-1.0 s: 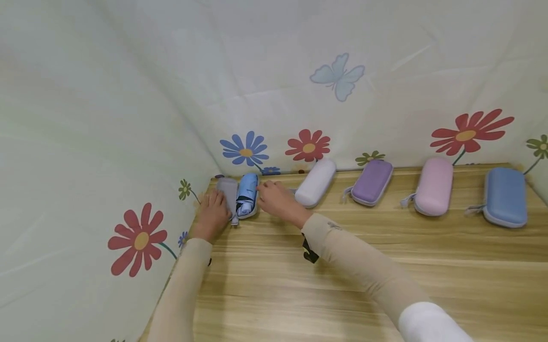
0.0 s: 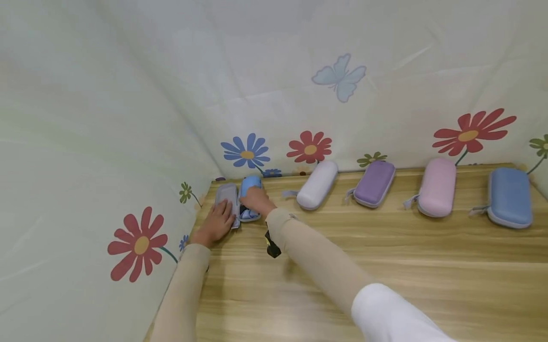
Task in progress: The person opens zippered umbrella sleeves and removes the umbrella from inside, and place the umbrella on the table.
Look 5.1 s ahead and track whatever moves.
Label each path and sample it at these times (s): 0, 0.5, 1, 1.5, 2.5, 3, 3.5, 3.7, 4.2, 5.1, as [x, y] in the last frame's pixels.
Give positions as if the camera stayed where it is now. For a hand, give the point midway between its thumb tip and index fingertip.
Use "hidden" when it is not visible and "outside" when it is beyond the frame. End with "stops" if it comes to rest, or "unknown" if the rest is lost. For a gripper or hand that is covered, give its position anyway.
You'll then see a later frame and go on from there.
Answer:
grey-lined zippered umbrella case: [236, 202] [235, 202] [237, 201] [235, 196] [231, 195] [231, 192] [227, 195] stops
folded blue umbrella: [250, 197] [249, 197] [253, 193] [263, 196] [260, 196] stops
right hand: [242, 195] [243, 193] [251, 193] [261, 190] [258, 189] [260, 188] [300, 177] [322, 184] [341, 197] [335, 196]

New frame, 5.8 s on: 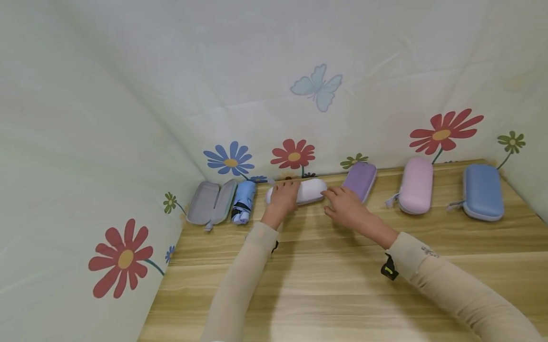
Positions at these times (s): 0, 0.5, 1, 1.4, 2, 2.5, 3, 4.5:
white zippered umbrella case: [297, 193] [299, 201] [296, 205] [302, 202] [298, 202] [286, 203] hidden [292, 208]
left hand: [294, 194] [293, 197] [289, 203] [287, 183] [288, 184] [286, 189] unknown
right hand: [317, 199] [317, 197] [317, 196] [318, 189] [318, 189] [318, 190] [315, 201] [306, 210]

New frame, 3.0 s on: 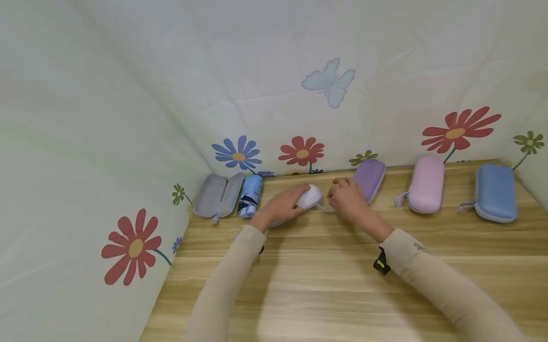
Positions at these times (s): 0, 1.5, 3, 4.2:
right hand: [322, 198] [313, 206] [321, 211] [325, 208]

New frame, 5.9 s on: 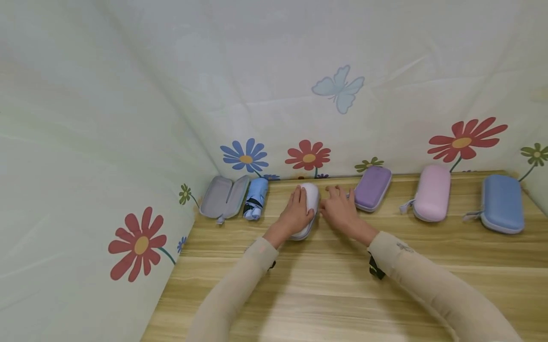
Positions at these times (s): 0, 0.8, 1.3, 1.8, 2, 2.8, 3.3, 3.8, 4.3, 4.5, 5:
left hand: [302, 197] [305, 203] [301, 193] [294, 185] [295, 185] [296, 189] stops
right hand: [314, 208] [323, 196] [322, 208] [321, 220] [325, 218] [322, 208] [315, 201] [306, 193] [303, 190] [303, 190] [310, 185]

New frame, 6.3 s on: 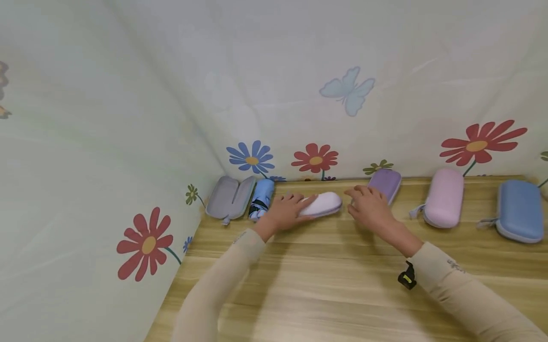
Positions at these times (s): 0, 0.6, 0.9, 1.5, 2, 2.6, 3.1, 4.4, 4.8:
white zippered umbrella case: [312, 207] [316, 204] [322, 201] [324, 199] [325, 197] [318, 199] [312, 199] [307, 197] [307, 197]
left hand: [309, 205] [312, 212] [321, 203] [327, 200] [327, 194] [303, 181] [294, 196] stops
right hand: [340, 198] [342, 198] [335, 196] [334, 199] [336, 199] [339, 195] [338, 196] [314, 192] [309, 187]

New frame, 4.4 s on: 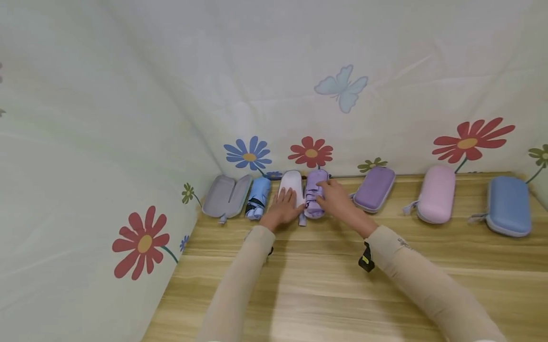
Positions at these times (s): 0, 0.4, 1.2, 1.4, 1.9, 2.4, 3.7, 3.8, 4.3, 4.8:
folded lilac umbrella: [317, 193] [316, 193] [317, 193] [317, 192] [318, 191] [318, 192] [326, 187] [327, 188] [320, 238] [301, 242]
right hand: [310, 190] [305, 184] [309, 182] [309, 183] [310, 183] [310, 183] [320, 175] [320, 179] [306, 224] [290, 226]

